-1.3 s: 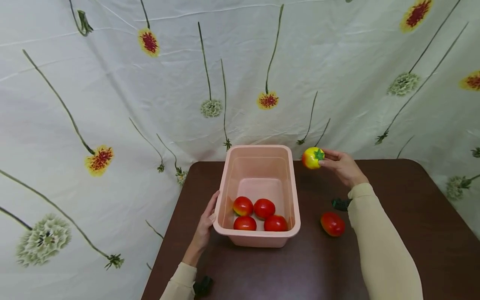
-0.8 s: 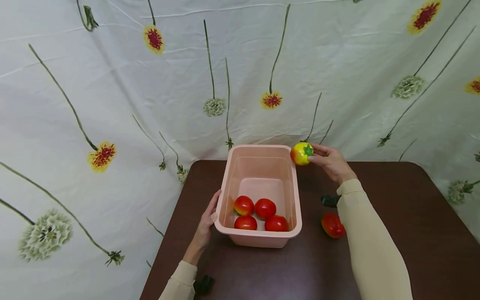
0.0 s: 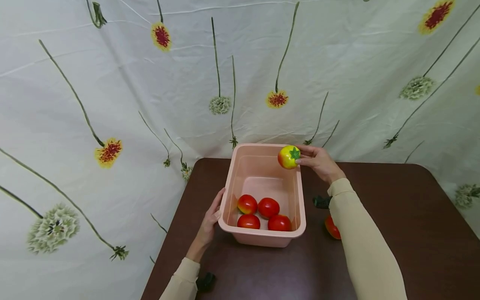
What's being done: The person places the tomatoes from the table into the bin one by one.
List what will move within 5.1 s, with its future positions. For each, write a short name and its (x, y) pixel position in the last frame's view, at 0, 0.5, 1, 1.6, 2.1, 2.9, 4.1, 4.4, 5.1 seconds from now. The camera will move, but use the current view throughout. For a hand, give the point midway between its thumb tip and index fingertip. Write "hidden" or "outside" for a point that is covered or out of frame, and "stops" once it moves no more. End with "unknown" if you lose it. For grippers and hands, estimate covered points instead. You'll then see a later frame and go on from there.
red and yellow tomato with green stem: (289, 157) (284, 166) (251, 178) stops
red and yellow tomato with green stem: (333, 227) (333, 227) (333, 227) (333, 227) (333, 227) (333, 227) (336, 221) (338, 217) (339, 183)
right hand: (284, 154) (284, 155) (289, 156) (303, 165) (314, 180) (334, 209) (331, 216) (332, 213) (335, 180)

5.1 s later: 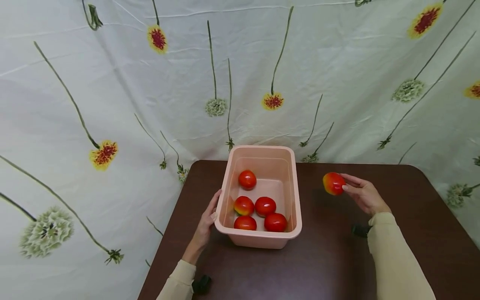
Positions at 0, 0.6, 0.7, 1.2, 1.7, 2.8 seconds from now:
red and yellow tomato with green stem: (335, 183) (329, 166) (327, 164) (309, 157) (295, 157) (271, 184)
right hand: (330, 181) (327, 163) (324, 161) (304, 152) (289, 153) (279, 154)

